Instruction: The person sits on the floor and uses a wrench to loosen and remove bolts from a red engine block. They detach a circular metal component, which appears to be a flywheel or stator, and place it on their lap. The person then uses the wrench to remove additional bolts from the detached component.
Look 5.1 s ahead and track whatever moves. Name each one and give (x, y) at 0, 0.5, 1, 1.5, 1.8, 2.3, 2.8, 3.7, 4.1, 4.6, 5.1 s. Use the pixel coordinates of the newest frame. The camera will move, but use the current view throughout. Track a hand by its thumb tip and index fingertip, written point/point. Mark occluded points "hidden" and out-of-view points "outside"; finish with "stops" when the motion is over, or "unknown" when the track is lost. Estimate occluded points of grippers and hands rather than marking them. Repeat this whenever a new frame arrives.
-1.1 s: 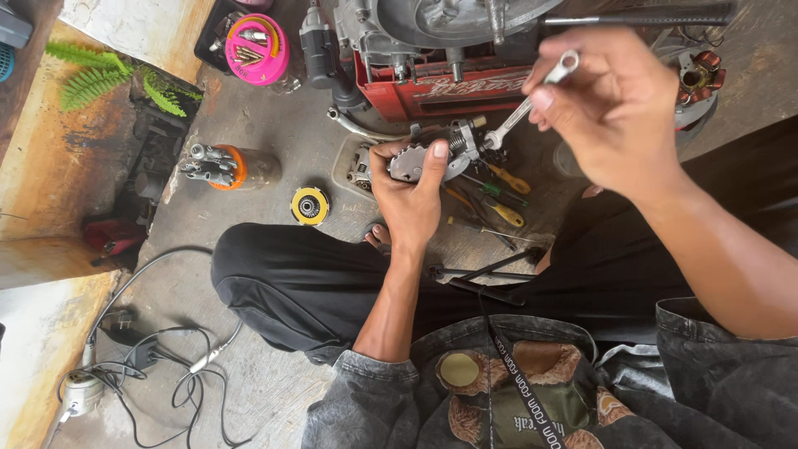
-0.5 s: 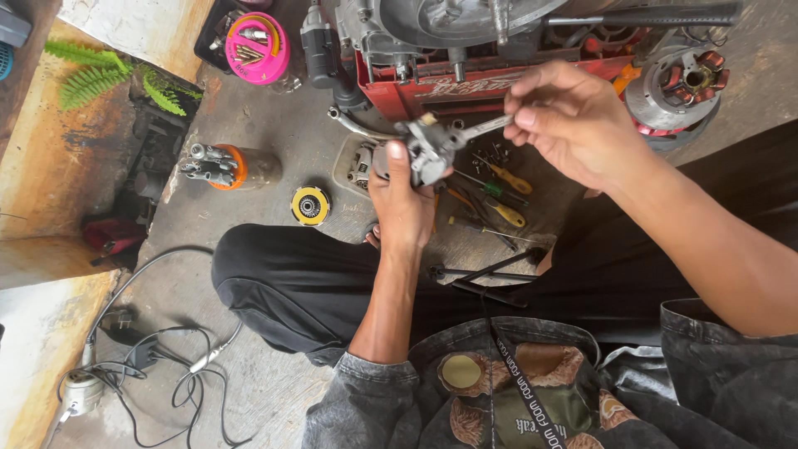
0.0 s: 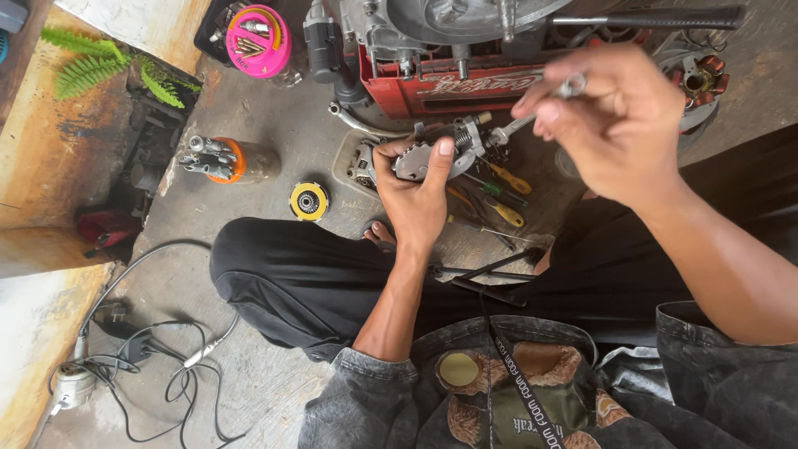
silver combination wrench: (536, 112) (504, 117) (536, 106) (474, 134) (511, 119) (524, 137) (514, 108) (534, 133) stops
metal assembly with toothed gear and spring: (441, 152) (427, 149) (442, 153) (412, 139) (440, 155) (442, 150) (439, 148) (446, 154) stops
left hand: (444, 145)/(415, 151) (402, 141)/(427, 129) (447, 147)/(417, 151) (380, 131)/(400, 141) (427, 145)/(427, 153) (434, 139)/(427, 148) (414, 141)/(439, 127) (442, 145)/(424, 156) (447, 147)/(427, 152) stops
right hand: (540, 105)/(555, 72) (527, 121)/(524, 90) (533, 104)/(551, 53) (494, 156)/(498, 157) (530, 107)/(521, 84) (515, 142)/(522, 136) (531, 111)/(528, 69) (498, 144)/(513, 152) (500, 145)/(518, 156) (501, 140)/(522, 160) (503, 146)/(506, 151)

